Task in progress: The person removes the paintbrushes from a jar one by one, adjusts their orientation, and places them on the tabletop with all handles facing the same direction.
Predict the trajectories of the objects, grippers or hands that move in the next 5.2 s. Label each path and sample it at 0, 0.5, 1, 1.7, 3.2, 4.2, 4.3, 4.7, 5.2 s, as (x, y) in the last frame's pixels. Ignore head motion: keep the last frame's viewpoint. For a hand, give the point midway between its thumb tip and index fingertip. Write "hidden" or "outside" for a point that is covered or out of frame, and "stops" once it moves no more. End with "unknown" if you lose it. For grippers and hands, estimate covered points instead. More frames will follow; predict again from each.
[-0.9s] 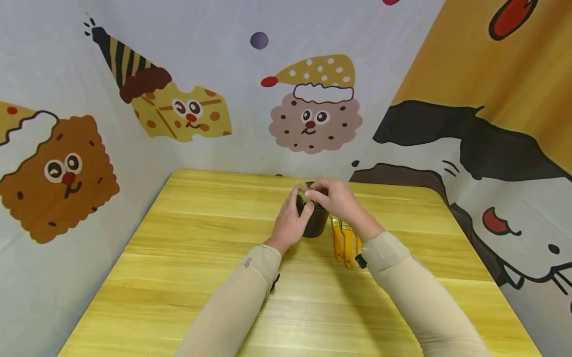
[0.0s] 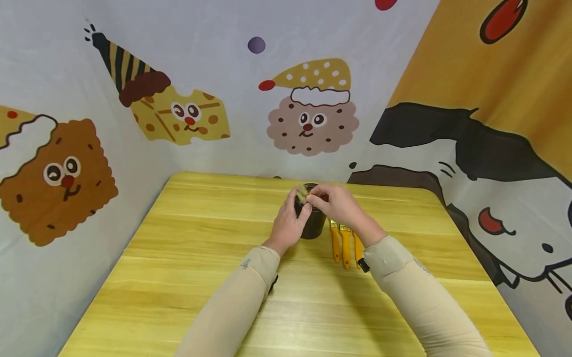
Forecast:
narrow orange-handled paintbrush: hidden (316, 194) (328, 195) (359, 186) (375, 196) hidden hidden hidden hidden
right hand: (310, 198) (315, 203) (337, 189) (386, 179) (382, 185) (354, 210) (353, 211) (345, 212) (340, 215)

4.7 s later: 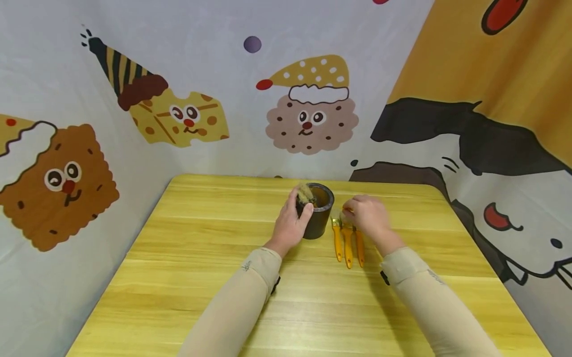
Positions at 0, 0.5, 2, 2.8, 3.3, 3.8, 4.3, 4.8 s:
right hand: (346, 210) (341, 213) (339, 215) (336, 217) stops

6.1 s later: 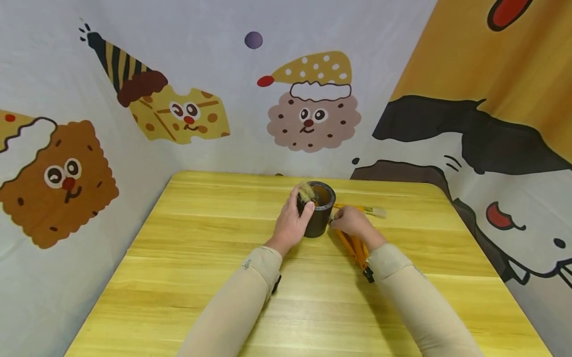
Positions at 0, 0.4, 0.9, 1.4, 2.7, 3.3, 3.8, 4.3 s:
narrow orange-handled paintbrush: (361, 209) (361, 209) (361, 209) (361, 209) (359, 208) (378, 224) (393, 237) (383, 238)
slim orange-handled paintbrush: (345, 241) (350, 213) (350, 162) (336, 168) (373, 245) stops
right hand: (340, 226) (350, 186) (360, 138) (349, 144) (375, 211) unknown

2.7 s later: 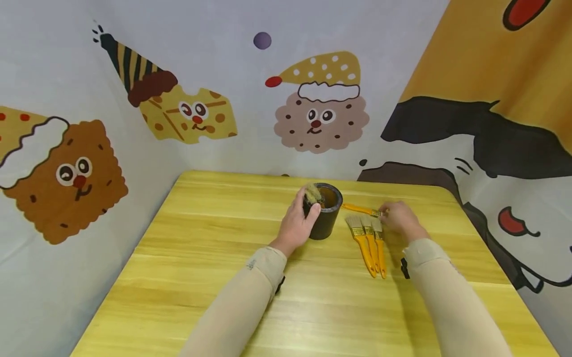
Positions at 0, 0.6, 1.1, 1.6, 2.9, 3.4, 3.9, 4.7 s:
narrow orange-handled paintbrush: (366, 210) (385, 226) (401, 240) (390, 240) stops
wide orange-handled paintbrush: (314, 192) (314, 192) (314, 192) (314, 192) hidden (423, 243) (402, 234) (402, 234)

